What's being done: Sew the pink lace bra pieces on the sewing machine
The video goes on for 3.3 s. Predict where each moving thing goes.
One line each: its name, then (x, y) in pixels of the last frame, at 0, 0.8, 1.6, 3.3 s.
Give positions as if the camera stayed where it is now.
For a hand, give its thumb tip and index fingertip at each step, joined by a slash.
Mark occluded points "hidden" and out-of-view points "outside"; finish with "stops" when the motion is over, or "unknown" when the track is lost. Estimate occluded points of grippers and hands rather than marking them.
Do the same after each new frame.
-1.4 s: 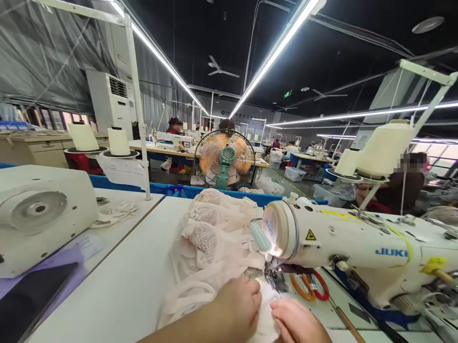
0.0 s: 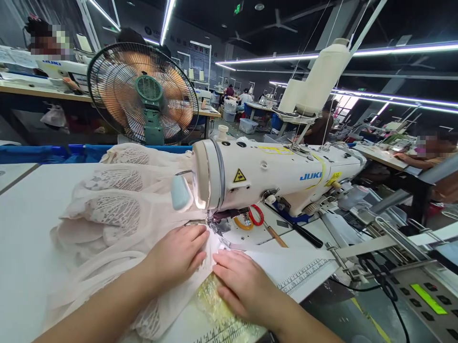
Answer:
pink lace bra piece: (122, 276) (115, 268) (113, 263) (112, 251)
right hand: (220, 289)/(209, 274) (220, 288)/(213, 272) (220, 283)/(213, 263) (228, 273)/(219, 267)

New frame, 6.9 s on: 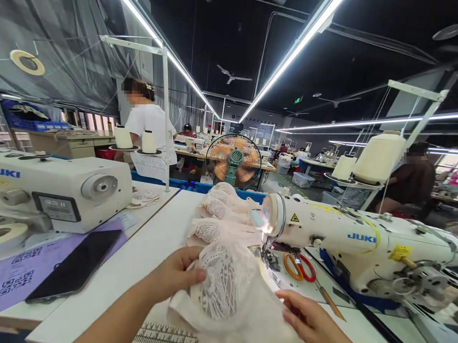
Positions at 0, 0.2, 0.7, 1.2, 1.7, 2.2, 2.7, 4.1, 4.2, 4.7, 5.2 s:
pink lace bra piece: (225, 286) (216, 266) (212, 274) (205, 259) (206, 258) (208, 259) (213, 252) (216, 238) (217, 238) (222, 239) (225, 236)
left hand: (210, 277)/(212, 277) (193, 255)/(187, 257) (187, 260)/(192, 255) (232, 269)/(240, 272) (254, 295)/(260, 287) (259, 288)/(256, 286) (264, 280)/(263, 275) (264, 265)/(265, 264) (263, 263)/(264, 262) (252, 285)/(263, 283) (258, 277)/(266, 278)
right hand: (284, 317)/(273, 306) (268, 286)/(257, 280) (270, 280)/(257, 275) (267, 284)/(259, 288) (268, 276)/(261, 279) (269, 281)/(261, 278) (285, 315)/(273, 300) (272, 312)/(267, 294) (271, 308)/(266, 290) (271, 302)/(264, 286) (278, 301)/(269, 294)

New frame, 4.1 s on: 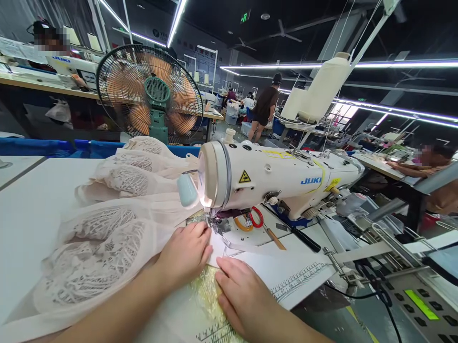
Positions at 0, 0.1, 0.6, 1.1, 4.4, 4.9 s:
pink lace bra piece: (104, 252) (103, 254) (107, 254) (105, 252) (113, 224) (113, 224)
pink lace bra piece: hidden hidden hidden hidden outside (150, 306)
left hand: (207, 244)/(209, 239) (205, 242)/(208, 236) (193, 275)/(209, 261) (200, 263)/(211, 257) (60, 313)/(71, 318) (189, 237)/(195, 229)
right hand: (219, 298)/(212, 279) (217, 295)/(211, 274) (216, 291)/(207, 273) (224, 289)/(213, 283) (207, 290)/(214, 292) (214, 269)/(206, 270)

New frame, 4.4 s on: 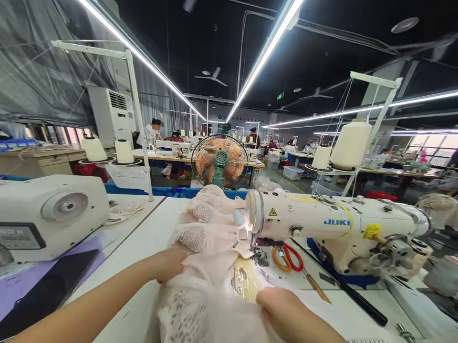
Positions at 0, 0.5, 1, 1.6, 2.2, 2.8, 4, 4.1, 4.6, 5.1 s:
pink lace bra piece: (200, 305) (212, 297) (212, 298) (197, 277) (199, 265) (197, 262) (200, 260) (200, 260) (199, 257) (196, 270)
left hand: (184, 268)/(186, 274) (239, 254)/(243, 251) unknown
right hand: (250, 300)/(255, 306) (256, 290)/(250, 289) (248, 288)/(242, 281) (265, 302)/(258, 292) (264, 302)/(257, 293) (261, 296)/(256, 279) (263, 299)/(256, 283) (262, 298)/(256, 284) (260, 302)/(255, 285) (256, 306)/(252, 288)

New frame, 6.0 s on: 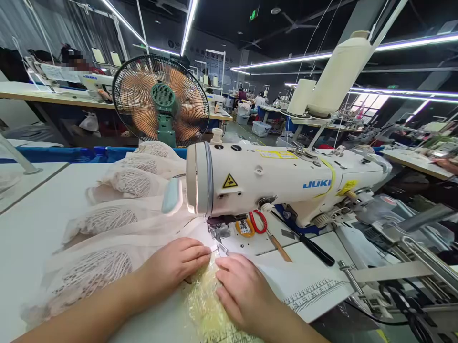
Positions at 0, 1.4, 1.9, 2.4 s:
pink lace bra piece: (97, 272) (95, 254) (104, 256) (99, 248)
left hand: (196, 264)/(214, 262) (193, 232)/(205, 230) (190, 246)/(198, 234) (192, 228)/(202, 226)

